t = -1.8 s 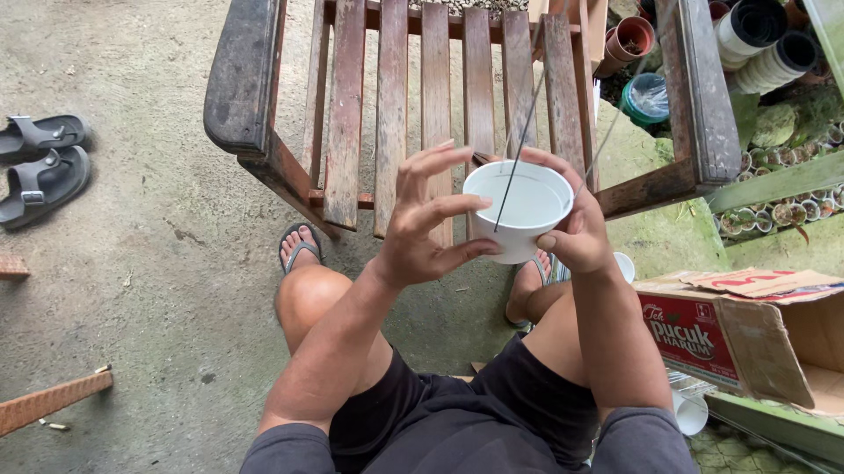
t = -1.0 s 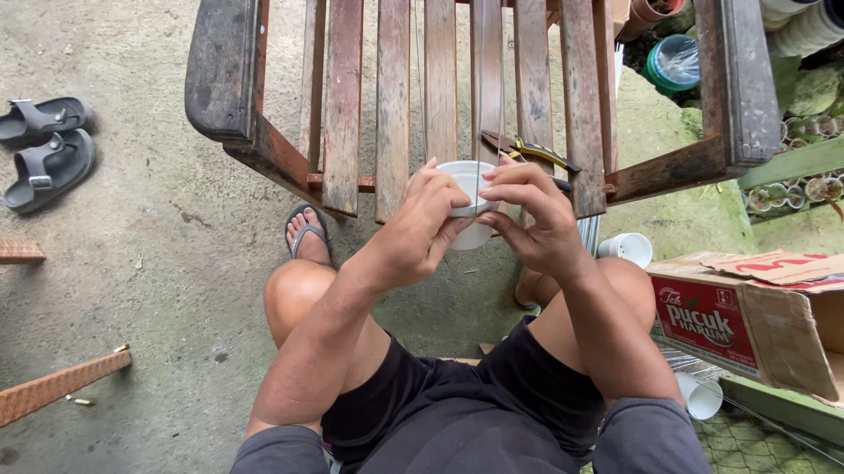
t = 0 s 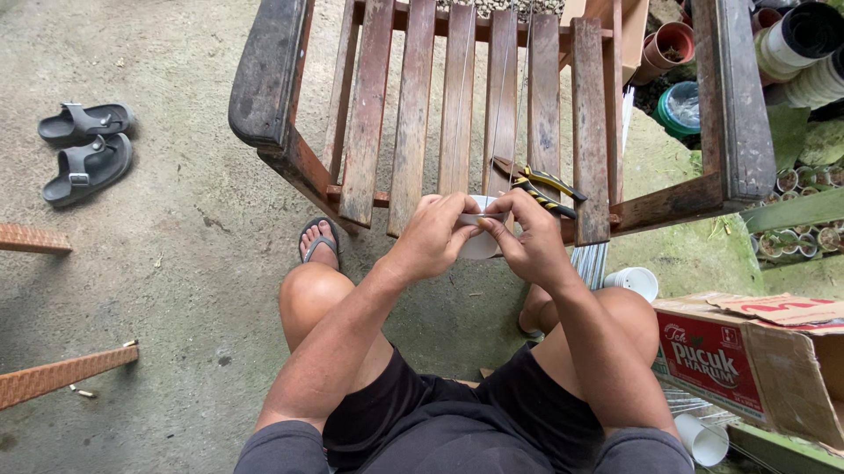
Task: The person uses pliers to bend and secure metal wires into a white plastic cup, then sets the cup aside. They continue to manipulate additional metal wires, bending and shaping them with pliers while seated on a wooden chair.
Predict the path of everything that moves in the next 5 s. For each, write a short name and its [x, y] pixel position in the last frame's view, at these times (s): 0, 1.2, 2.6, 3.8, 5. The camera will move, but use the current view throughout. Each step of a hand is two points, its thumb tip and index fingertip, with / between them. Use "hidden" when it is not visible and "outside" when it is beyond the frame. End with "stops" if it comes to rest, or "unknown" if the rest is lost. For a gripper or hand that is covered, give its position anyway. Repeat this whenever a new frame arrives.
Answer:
three-strand wire hanger: [498, 112] [512, 131] [505, 97] [506, 81] [504, 76]
left hand: [475, 230]/[473, 213] [482, 229]/[486, 209] [493, 214]/[483, 210] [491, 198]/[484, 200] [482, 198]/[485, 196]
right hand: [484, 222]/[492, 212] [495, 219]/[501, 209] [490, 215]/[489, 200] [495, 228]/[470, 213] [493, 230]/[486, 211]

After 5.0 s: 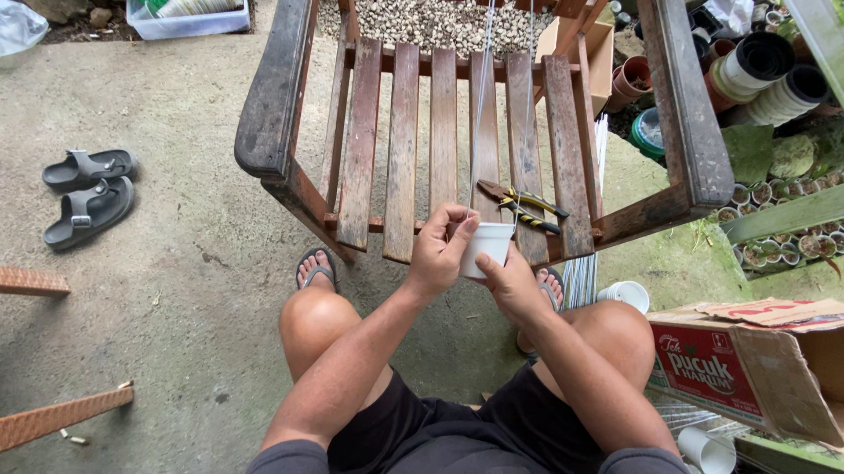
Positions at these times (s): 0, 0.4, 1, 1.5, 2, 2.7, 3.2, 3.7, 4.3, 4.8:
white plastic cup: [487, 249] [498, 261] [471, 247] [471, 246] [463, 230] [449, 214] [456, 198] [451, 208] [447, 219] [446, 220]
yellow and black pliers: [518, 204] [518, 204] [518, 204] [518, 204] [518, 204] [510, 184] [526, 172] [517, 168] [486, 180] [482, 185]
three-strand wire hanger: [485, 112] [525, 156] [469, 131] [496, 136] [483, 125] [483, 131] [457, 102] [480, 100] [486, 120] [489, 110]
left hand: [471, 222]/[474, 221] [461, 241]/[464, 233] [484, 251]/[463, 224] [473, 272]/[465, 203] [472, 277]/[456, 212] [464, 253]/[446, 188] [477, 234]/[450, 178] [472, 250]/[443, 182] [467, 262]/[440, 189] [465, 262]/[441, 194]
right hand: [483, 253]/[477, 235] [479, 281]/[527, 238] [466, 279]/[507, 227] [479, 292]/[524, 215] [460, 272]/[494, 213] [502, 208]/[517, 170] [520, 182]/[536, 168] [551, 184]/[540, 171] [522, 188]/[512, 169] [522, 200]/[514, 176]

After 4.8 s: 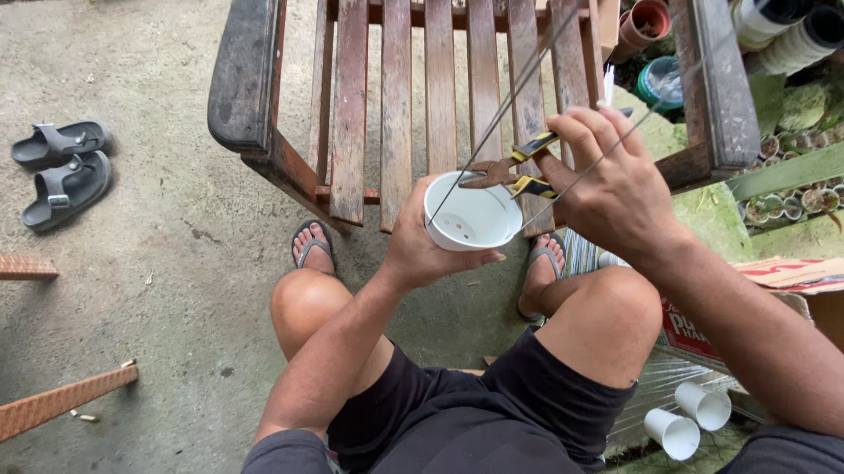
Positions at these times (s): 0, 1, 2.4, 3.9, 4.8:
three-strand wire hanger: [525, 79] [516, 73] [485, 63] [493, 71] [493, 75]
left hand: [495, 261]/[465, 181] [495, 254]/[467, 181] [486, 250]/[451, 175] [487, 260]/[451, 176] [485, 262]/[443, 183]
right hand: [557, 185]/[550, 158] [563, 188]/[546, 165] [557, 155]/[558, 147] [555, 157]/[555, 150] [548, 154]/[560, 155]

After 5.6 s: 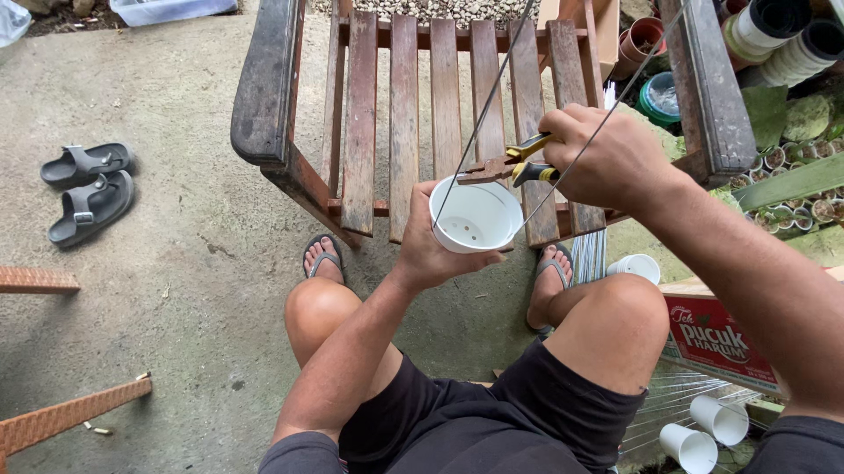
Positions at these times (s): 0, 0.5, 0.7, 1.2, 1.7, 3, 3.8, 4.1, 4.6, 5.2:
white plastic cup: [476, 215] [451, 196] [448, 187] [450, 176] [450, 188] [494, 203] [477, 411] [452, 415] [446, 397] [463, 393]
three-strand wire hanger: [498, 79] [441, 74] [433, 67] [452, 65] [499, 91] [551, 55] [477, 129] [527, 209] [561, 187] [585, 205]
left hand: [498, 261]/[459, 187] [479, 238]/[445, 171] [475, 229]/[437, 163] [468, 213]/[430, 145] [464, 216]/[435, 157] [475, 228]/[440, 167] [492, 11]/[499, 44] [543, 223]/[553, 205] [534, 223]/[564, 199] [550, 221]/[565, 248]
right hand: [560, 159]/[560, 161] [507, 172]/[533, 161] [498, 185]/[526, 168] [502, 191]/[533, 174] [507, 199]/[503, 180] [480, 228]/[513, 162] [481, 380]/[489, 309] [599, 260]/[591, 217] [569, 188]/[557, 171] [663, 142]/[627, 155]

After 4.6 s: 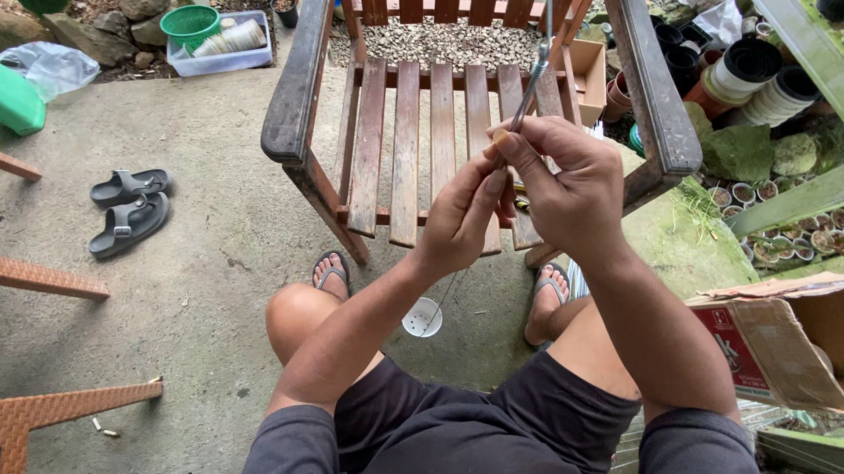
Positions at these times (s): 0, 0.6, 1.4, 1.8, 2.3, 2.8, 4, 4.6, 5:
white plastic cup: [422, 317] [443, 327] [440, 329] [451, 317] [486, 321] [539, 315] outside [695, 457] [689, 460]
three-strand wire hanger: [508, 145] [537, 165] [594, 155] [547, 139] [526, 234] [615, 201] [785, 435] [633, 426] [629, 446]
left hand: [493, 179]/[517, 163] [513, 191]/[530, 218] [500, 266]/[498, 280] [491, 240]/[495, 253] [540, 242]/[542, 210] [441, 129]/[399, 105] [427, 166]/[440, 166] [452, 230]/[455, 211] [455, 235]/[460, 213]
right hand: [507, 136]/[501, 128] [564, 97]/[547, 113] outside [650, 94]/[637, 51] [489, 311]/[488, 249] [554, 278]/[579, 213] [714, 399]/[742, 426] [676, 371]/[690, 403] [651, 367]/[686, 425]

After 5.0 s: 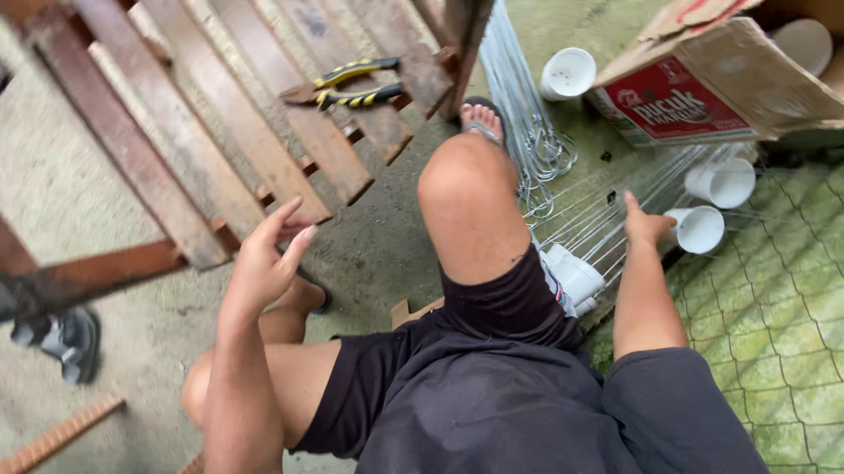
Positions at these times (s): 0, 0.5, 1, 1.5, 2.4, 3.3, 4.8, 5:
left hand: [311, 234]/[299, 199] [340, 185]/[336, 151] [355, 120]/[353, 88] [352, 149]/[350, 120] [331, 195]/[332, 182] [353, 156]/[356, 139] [387, 130]/[394, 114] [386, 129]/[393, 113]
right hand: [622, 180]/[680, 214] [544, 139]/[544, 137] [504, 109]/[514, 109] [519, 179]/[529, 175] [550, 175]/[552, 169] [564, 131]/[575, 121] [540, 125]/[552, 120] [544, 128]/[551, 128]

